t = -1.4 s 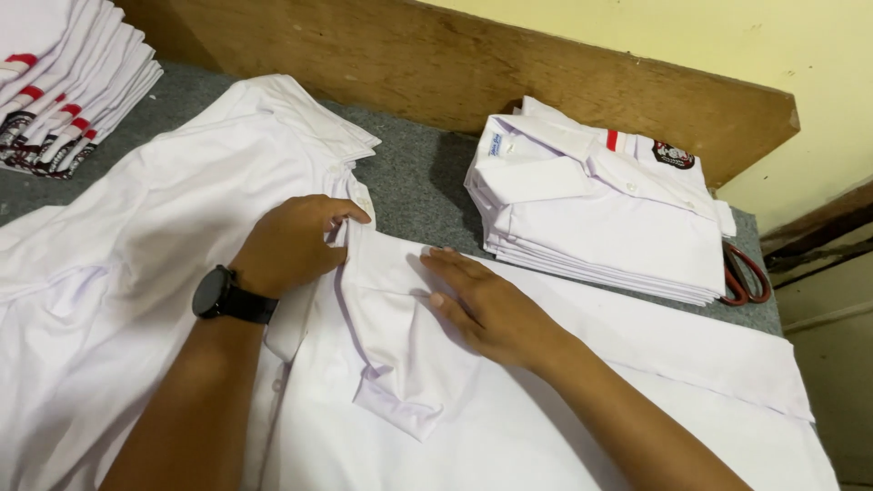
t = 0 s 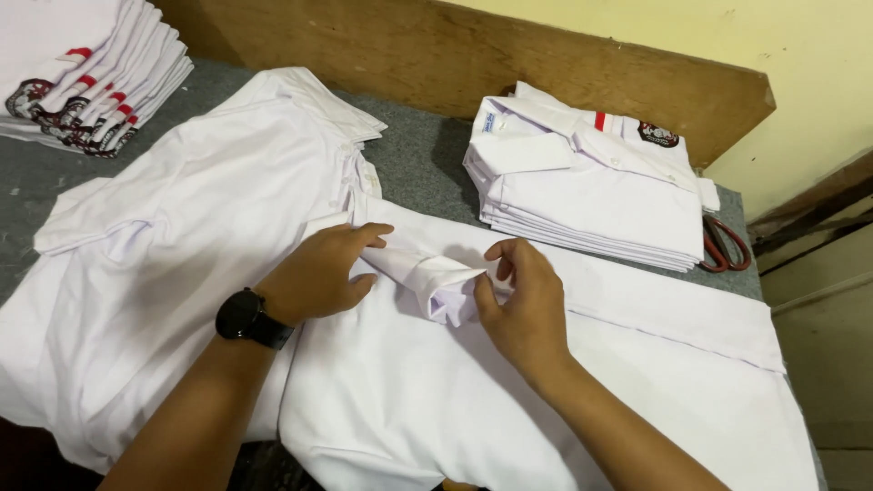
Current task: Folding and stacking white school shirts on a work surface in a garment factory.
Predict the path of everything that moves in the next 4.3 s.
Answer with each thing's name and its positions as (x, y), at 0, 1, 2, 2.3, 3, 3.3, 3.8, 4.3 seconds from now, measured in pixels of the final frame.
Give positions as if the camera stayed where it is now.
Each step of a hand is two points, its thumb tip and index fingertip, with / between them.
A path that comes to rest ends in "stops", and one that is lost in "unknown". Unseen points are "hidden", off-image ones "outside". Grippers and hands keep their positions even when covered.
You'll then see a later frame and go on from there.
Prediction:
white short-sleeved school shirt: (532, 368) (536, 383) (551, 391) (553, 390) (555, 381) (555, 388) (551, 388) (555, 381)
left hand: (367, 279)/(388, 232) (356, 286)/(384, 243) (377, 353)/(383, 352) (449, 259)/(443, 269) (463, 269)/(456, 246) (436, 388)/(434, 320) (391, 395)/(382, 370) (478, 318)/(480, 257)
right hand: (484, 277)/(483, 269) (389, 339)/(386, 344) (451, 332)/(467, 348) (444, 350)/(462, 337) (500, 376)/(500, 341) (503, 376)/(491, 327) (483, 375)/(476, 342) (486, 401)/(473, 344)

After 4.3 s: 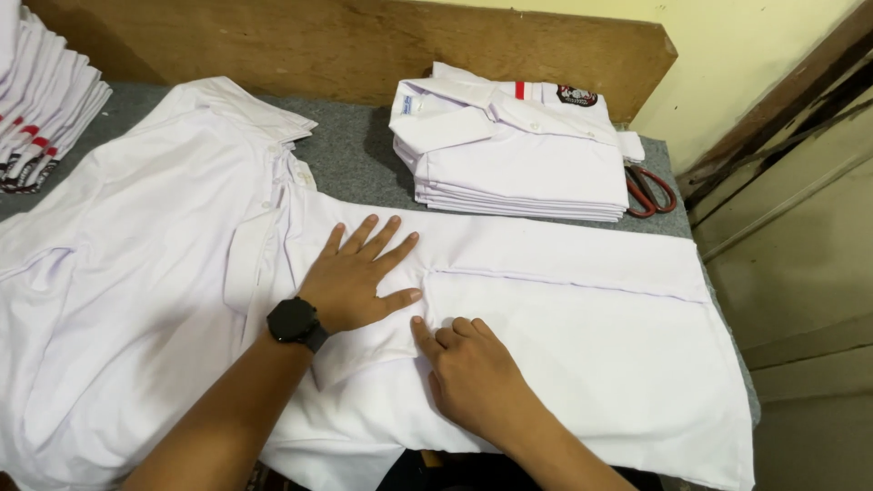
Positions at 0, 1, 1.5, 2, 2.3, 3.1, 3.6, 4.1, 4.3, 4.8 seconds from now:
white short-sleeved school shirt: (498, 341) (473, 337) (464, 331) (468, 327) (475, 322) (465, 296) (462, 296) (465, 295) (464, 301) (454, 303)
left hand: (417, 293)/(415, 235) (389, 290)/(346, 208) (320, 195)/(308, 200) (322, 197)/(305, 201) (411, 228)/(421, 208) (486, 319)/(492, 235) (486, 309)/(491, 235) (488, 262)/(486, 262) (489, 263)/(481, 271) (485, 252)/(484, 265)
right hand: (436, 370)/(417, 319) (514, 269)/(526, 223) (675, 236)/(685, 251) (678, 221)/(695, 256) (605, 240)/(608, 224) (483, 261)/(482, 258) (493, 249)/(498, 257) (493, 246)/(495, 256) (496, 245)/(497, 255) (635, 188)/(660, 174)

